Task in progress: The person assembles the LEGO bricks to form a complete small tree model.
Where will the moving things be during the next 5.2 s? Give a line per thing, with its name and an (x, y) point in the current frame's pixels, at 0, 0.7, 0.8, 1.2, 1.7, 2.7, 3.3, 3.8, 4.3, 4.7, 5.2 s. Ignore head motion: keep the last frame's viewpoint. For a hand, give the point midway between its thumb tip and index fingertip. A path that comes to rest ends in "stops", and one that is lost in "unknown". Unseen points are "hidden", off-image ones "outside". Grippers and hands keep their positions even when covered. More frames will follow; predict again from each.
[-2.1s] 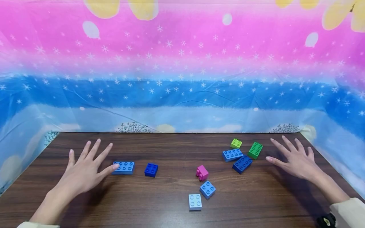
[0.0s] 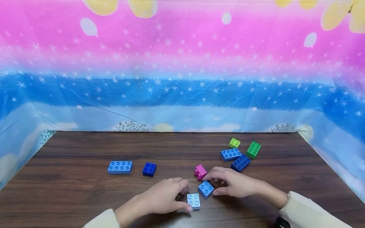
pale blue-white 2x2 brick: (193, 201) (189, 192) (188, 190) (188, 187) (188, 187) (188, 192) stops
light blue 2x2 brick: (206, 189) (205, 189) (205, 189) (204, 189) (203, 186) (190, 183) stops
left hand: (188, 196) (183, 189) (182, 187) (181, 185) (180, 184) (181, 184) (180, 185) (182, 181) stops
right hand: (202, 183) (202, 184) (202, 184) (202, 184) (201, 182) (188, 180) stops

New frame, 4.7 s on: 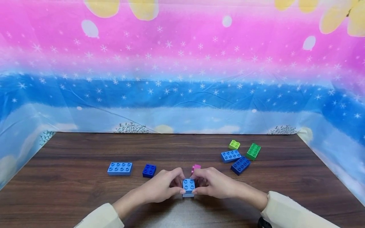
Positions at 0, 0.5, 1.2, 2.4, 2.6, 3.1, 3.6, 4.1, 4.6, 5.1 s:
pink 2x2 brick: (196, 168) (196, 168) (196, 168) (196, 171) (196, 171) (197, 169) (196, 168) (191, 176) (187, 180) (189, 180)
right hand: (188, 184) (189, 182) (191, 170) (191, 169) (191, 170) (194, 167) (196, 167) (192, 173) (189, 179) (190, 180)

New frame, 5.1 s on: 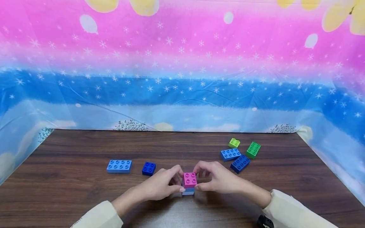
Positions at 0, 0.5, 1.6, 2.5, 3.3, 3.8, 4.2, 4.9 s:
left hand: (181, 180) (184, 180) (183, 177) (183, 178) (183, 179) (183, 177) (184, 174) (183, 173)
right hand: (190, 178) (190, 178) (190, 179) (189, 178) (189, 178) (190, 178) (190, 175) (197, 168)

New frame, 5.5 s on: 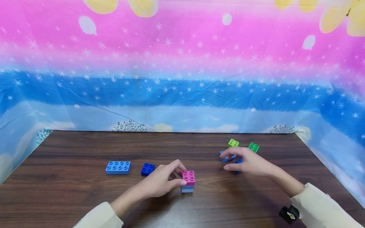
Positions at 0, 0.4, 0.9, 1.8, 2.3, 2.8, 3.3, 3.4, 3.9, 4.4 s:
dark blue 2x4 brick: (238, 163) (239, 165) (239, 165) (239, 165) (239, 166) (236, 166) (222, 169) (218, 169) (206, 171) (201, 172)
right hand: (217, 160) (229, 163) (230, 164) (228, 164) (227, 164) (224, 164) (212, 167) (209, 167) (196, 169) (190, 170)

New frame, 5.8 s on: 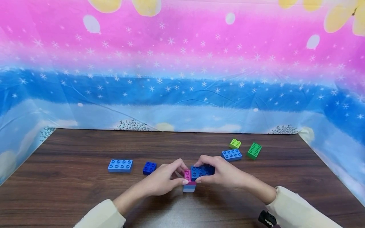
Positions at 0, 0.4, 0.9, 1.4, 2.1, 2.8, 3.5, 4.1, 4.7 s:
light blue 2x4 brick: (120, 165) (120, 165) (120, 165) (120, 165) (120, 165) (121, 165) (121, 165) (125, 164) (135, 162)
left hand: (184, 173) (185, 173) (183, 171) (167, 161) (144, 157) (129, 162) (128, 163) (130, 162) (140, 159)

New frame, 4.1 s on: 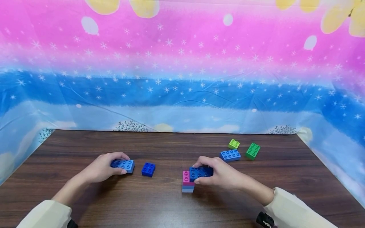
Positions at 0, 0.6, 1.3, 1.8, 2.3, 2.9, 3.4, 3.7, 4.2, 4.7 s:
light blue 2x4 brick: (123, 165) (132, 163) (166, 173) (175, 170) (180, 172) stops
left hand: (129, 163) (139, 160) (170, 170) (179, 168) (182, 170) stops

